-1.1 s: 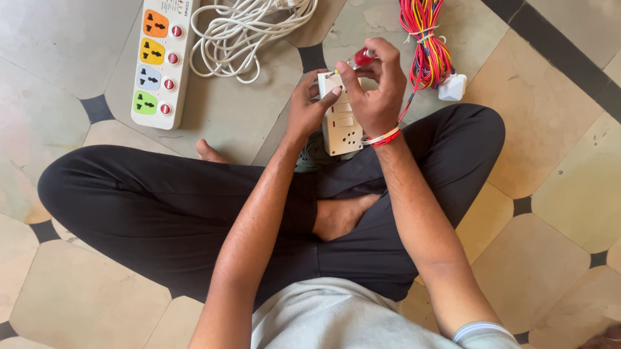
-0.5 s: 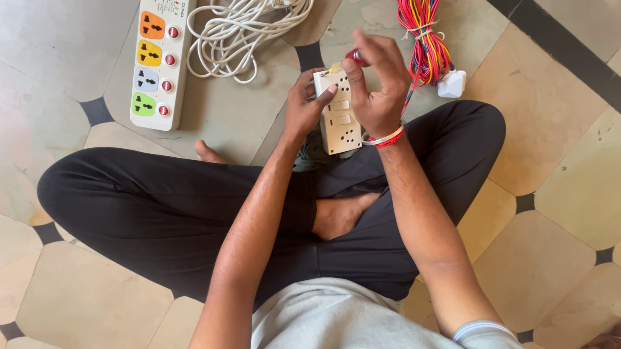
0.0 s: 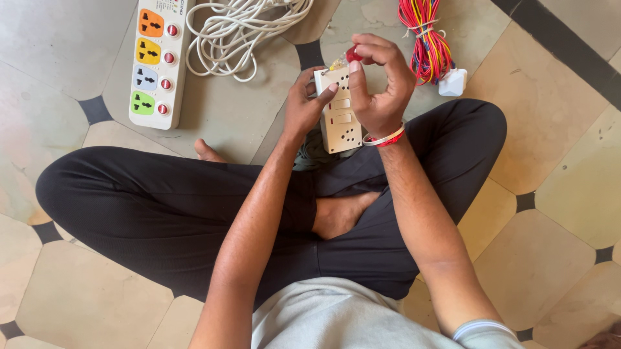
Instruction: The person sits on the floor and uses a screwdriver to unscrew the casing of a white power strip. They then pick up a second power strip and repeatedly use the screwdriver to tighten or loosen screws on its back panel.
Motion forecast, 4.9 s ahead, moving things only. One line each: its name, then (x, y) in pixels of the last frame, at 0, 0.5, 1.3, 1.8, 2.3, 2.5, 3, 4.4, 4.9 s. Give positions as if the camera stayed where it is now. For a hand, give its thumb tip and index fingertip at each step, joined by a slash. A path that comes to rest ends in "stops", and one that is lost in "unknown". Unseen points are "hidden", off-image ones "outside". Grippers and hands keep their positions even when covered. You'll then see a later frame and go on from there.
red and yellow tester screwdriver: (343, 59) (343, 58) (342, 61) (341, 55) (366, 17) (366, 17) (366, 17) (366, 17) (368, 25)
right hand: (350, 61)/(360, 49) (349, 62)/(360, 48) (346, 61)/(359, 51) (347, 61)/(352, 44) (343, 56)/(344, 47) (334, 74)/(330, 67) (330, 76)/(332, 71) (336, 76)/(332, 68) (357, 33)/(371, 16)

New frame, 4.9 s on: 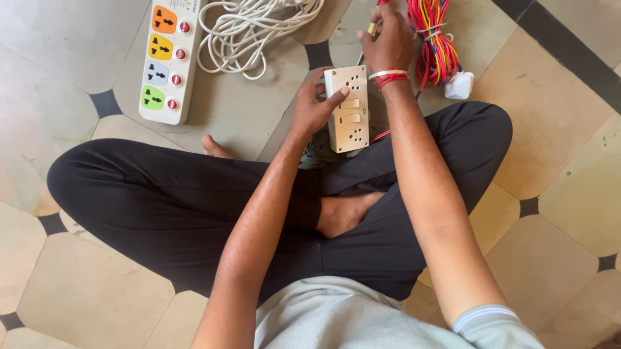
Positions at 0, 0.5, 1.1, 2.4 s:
red and yellow tester screwdriver: (375, 24) (359, 41) (364, 54) (355, 58)
right hand: (362, 33)/(376, 15) (348, 53)/(387, 15) (350, 61)/(386, 31) (357, 62)/(372, 51)

